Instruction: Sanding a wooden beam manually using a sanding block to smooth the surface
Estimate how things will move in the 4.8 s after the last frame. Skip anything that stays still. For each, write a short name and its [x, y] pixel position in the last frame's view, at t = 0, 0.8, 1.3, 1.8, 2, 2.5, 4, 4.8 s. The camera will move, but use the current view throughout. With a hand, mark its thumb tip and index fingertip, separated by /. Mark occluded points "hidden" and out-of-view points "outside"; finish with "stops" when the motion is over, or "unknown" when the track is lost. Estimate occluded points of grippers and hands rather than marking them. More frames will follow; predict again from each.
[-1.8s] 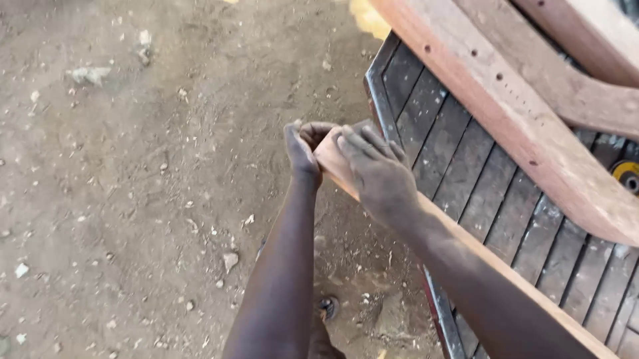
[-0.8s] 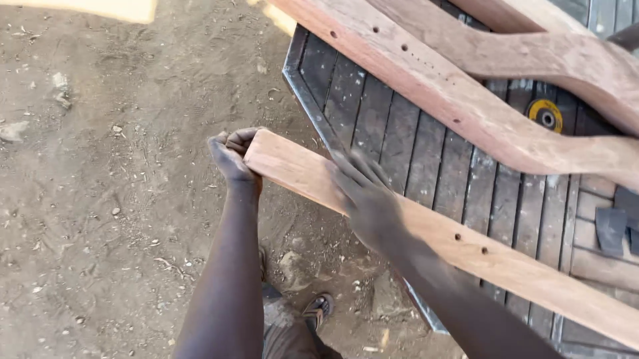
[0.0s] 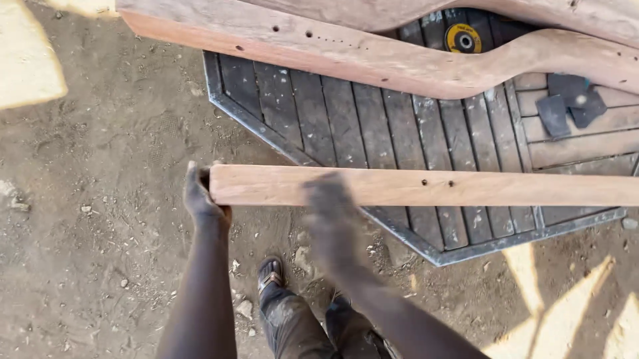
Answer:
dark sandpaper block: [324, 186] [269, 203] [274, 214] [422, 204] [282, 212] [351, 190] [486, 212] [426, 223]
left hand: [192, 160]/[211, 168] [202, 153]/[221, 176] [203, 153]/[222, 179] [206, 164]/[222, 190] [207, 166]/[216, 191] [209, 168]/[213, 191] [356, 190]/[330, 187] [353, 187]/[330, 187]
right hand: [308, 215]/[306, 193] [267, 244]/[251, 215] [266, 240]/[261, 219] [389, 226]/[387, 205] [290, 242]/[270, 213] [343, 201]/[349, 184] [445, 223]/[461, 209] [418, 240]/[422, 211]

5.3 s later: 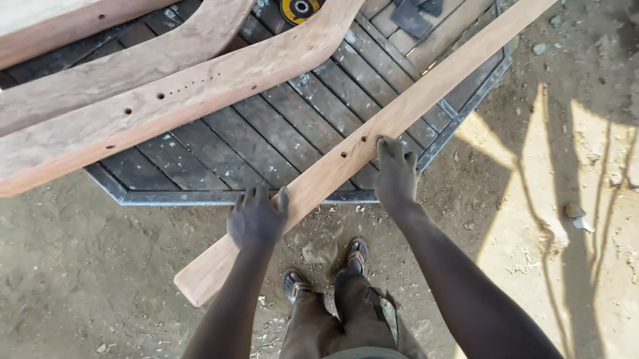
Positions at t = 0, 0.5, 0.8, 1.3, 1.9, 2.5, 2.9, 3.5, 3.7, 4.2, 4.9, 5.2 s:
long straight wooden beam: [401, 114] [402, 111] [399, 108] [396, 112] [401, 112] [401, 111] [398, 109] [398, 113] [402, 110] [377, 125] [395, 111] [390, 117]
dark sandpaper block: [390, 148] [366, 165] [380, 150] [378, 154] [400, 141] [401, 131] [422, 98] [421, 100] [338, 158] [513, 28] [529, 21] [439, 86]
left hand: [284, 191]/[265, 202] [282, 190]/[264, 202] [284, 191]/[265, 202] [287, 187]/[268, 200] [281, 190]/[266, 201] [284, 189]/[267, 202] [283, 188]/[266, 200] [280, 189]/[265, 195] [278, 190]/[270, 197] [311, 150]/[306, 167] [361, 116]/[353, 128] [360, 116]/[353, 129]
right hand: [377, 174]/[375, 152] [363, 183]/[355, 163] [383, 169]/[373, 151] [368, 183]/[367, 157] [390, 167]/[375, 150] [387, 156]/[384, 137] [417, 123]/[412, 106] [411, 120]/[408, 94] [349, 187]/[333, 159] [504, 45]/[492, 33] [517, 34]/[510, 23] [444, 113]/[435, 91]

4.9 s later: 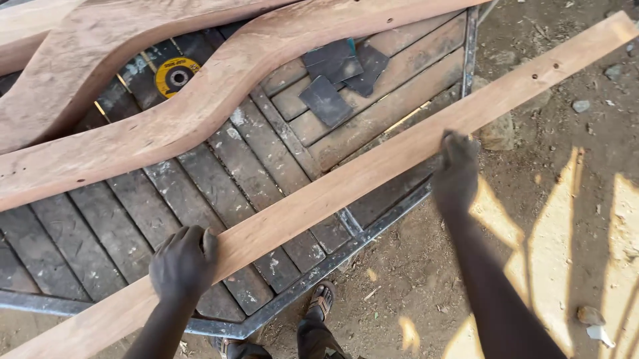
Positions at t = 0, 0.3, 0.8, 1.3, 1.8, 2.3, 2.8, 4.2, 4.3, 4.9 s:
dark sandpaper block: [456, 145] [300, 224] [398, 194] [376, 196] [348, 206] [394, 177] [358, 200] [368, 195] [355, 212] [396, 179]
left hand: [206, 238]/[201, 248] [204, 238]/[200, 249] [329, 182]/[305, 189] [327, 181]/[305, 190] [326, 178]/[305, 184] stops
right hand: [440, 158]/[432, 142] [301, 262]/[285, 235] [407, 197]/[419, 187] [372, 183]/[387, 192] [360, 186]/[375, 193] [410, 158]/[418, 173] [379, 179]/[387, 192] [389, 175]/[397, 187] [376, 184]/[387, 196] [414, 160]/[421, 177]

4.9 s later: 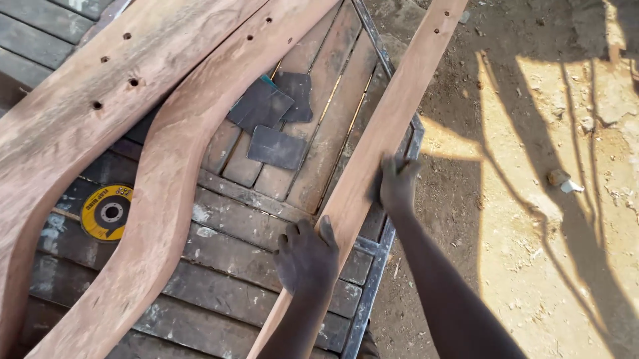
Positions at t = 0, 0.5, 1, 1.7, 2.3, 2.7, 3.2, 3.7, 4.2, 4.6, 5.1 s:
dark sandpaper block: [384, 179] [393, 182] [415, 114] [407, 126] [392, 157] [395, 151] [392, 158] [396, 145] [389, 162] [405, 119] [425, 76]
right hand: [391, 155]/[404, 165] [400, 148]/[412, 161] [425, 88]/[434, 103] [416, 106]/[420, 121] [406, 128]/[404, 141] [411, 119]/[410, 129] [413, 124]/[408, 132] [414, 121]/[408, 132] [407, 128]/[408, 141] [416, 91]/[428, 101] [431, 51]/[451, 58]

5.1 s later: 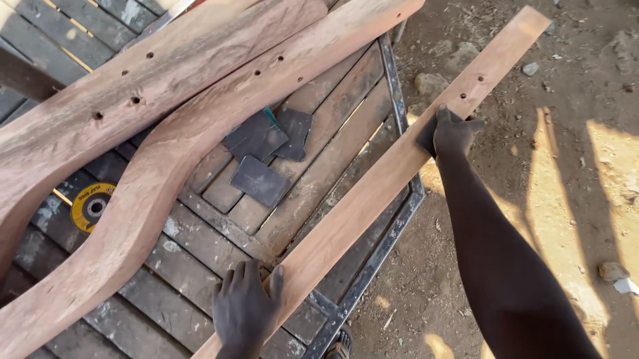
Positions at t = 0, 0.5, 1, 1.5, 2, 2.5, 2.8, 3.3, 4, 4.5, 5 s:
long straight wooden beam: [235, 334] [234, 336] [213, 351] outside outside [265, 310] [299, 278] [324, 238] [315, 252] [234, 331] [240, 337]
dark sandpaper block: [430, 135] [405, 184] [393, 156] [374, 210] [416, 191] [506, 97] [432, 141] [508, 60] [496, 88] [428, 184] [453, 149]
left hand: [279, 268]/[260, 275] [277, 270]/[259, 277] [278, 269]/[259, 275] [269, 267]/[261, 272] [269, 270]/[260, 274] [315, 215]/[309, 226] [359, 165]/[348, 181] [355, 173]/[350, 189] [426, 170]/[409, 128] [354, 259]/[333, 216] [361, 188]/[340, 201]
right hand: [439, 111]/[462, 121] [413, 161]/[431, 174] [383, 158]/[376, 152] [371, 229]/[346, 223] [391, 207]/[383, 200] [486, 108]/[470, 100] [430, 170]/[409, 160] [511, 65]/[492, 72] [479, 109]/[468, 82] [402, 214]/[395, 188] [442, 175]/[433, 161]

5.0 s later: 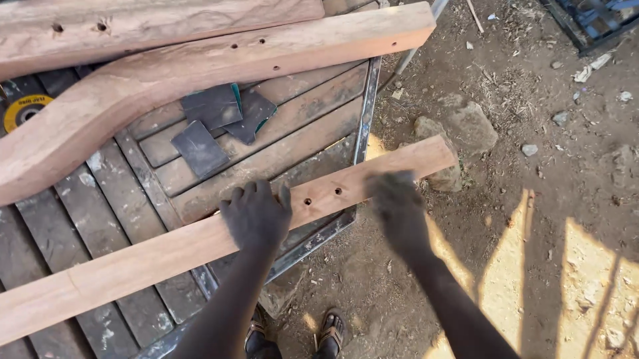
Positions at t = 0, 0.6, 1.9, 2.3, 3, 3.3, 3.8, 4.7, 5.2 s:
long straight wooden beam: [95, 282] [106, 278] [101, 280] [108, 282] [120, 275] [124, 275] [130, 271] [131, 280] [123, 279]
dark sandpaper block: [391, 183] [377, 184] [393, 168] [375, 177] [440, 158] [446, 152] [360, 195] [380, 180] [519, 150]
left hand: [289, 188]/[268, 195] [286, 187]/[268, 198] [288, 184]/[270, 194] [289, 185]/[270, 196] [286, 187]/[271, 198] [285, 189]/[269, 199] [281, 189]/[269, 199] [267, 178]/[261, 195] [288, 181]/[269, 195]
right hand: [373, 205]/[370, 189] [354, 201]/[348, 181] [377, 193]/[366, 177] [366, 199]/[356, 184] [420, 181]/[414, 174] [434, 168]/[431, 163] [354, 206]/[347, 196] [375, 173]/[365, 175] [510, 156]/[502, 158]

